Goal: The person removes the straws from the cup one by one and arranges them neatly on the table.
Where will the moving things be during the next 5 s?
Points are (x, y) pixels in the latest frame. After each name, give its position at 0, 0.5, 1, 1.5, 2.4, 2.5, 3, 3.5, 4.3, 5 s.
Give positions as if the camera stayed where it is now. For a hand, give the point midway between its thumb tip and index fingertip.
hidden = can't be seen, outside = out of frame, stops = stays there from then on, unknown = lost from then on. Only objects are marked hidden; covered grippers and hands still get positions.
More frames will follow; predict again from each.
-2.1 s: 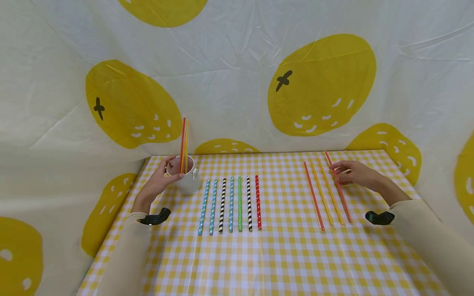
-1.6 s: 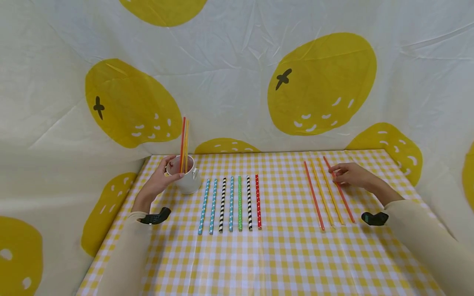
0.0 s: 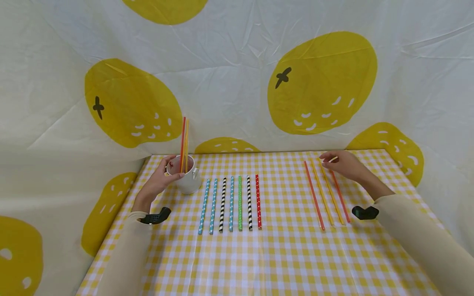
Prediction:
yellow plastic straw: (187, 147) (187, 147) (187, 147) (187, 147) (187, 147) (187, 147) (187, 147) (187, 147) (191, 150) (196, 149)
right hand: (326, 162) (307, 154) (288, 151) (271, 149) (231, 145) (227, 146) (208, 149) (194, 152) (195, 155) (200, 153)

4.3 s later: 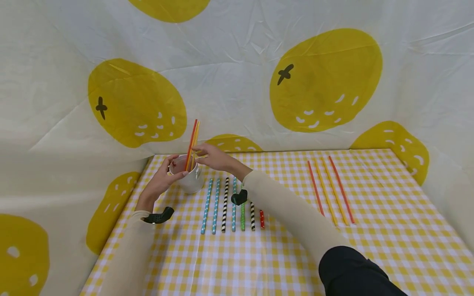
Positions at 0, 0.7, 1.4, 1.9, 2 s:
yellow plastic straw: (193, 149) (198, 148) (200, 150) (208, 143) (211, 141)
right hand: (197, 154) (202, 152) (204, 153) (216, 144) (219, 142)

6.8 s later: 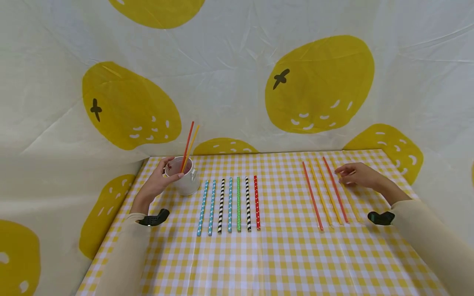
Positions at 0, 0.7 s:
right hand: (344, 176) (341, 167)

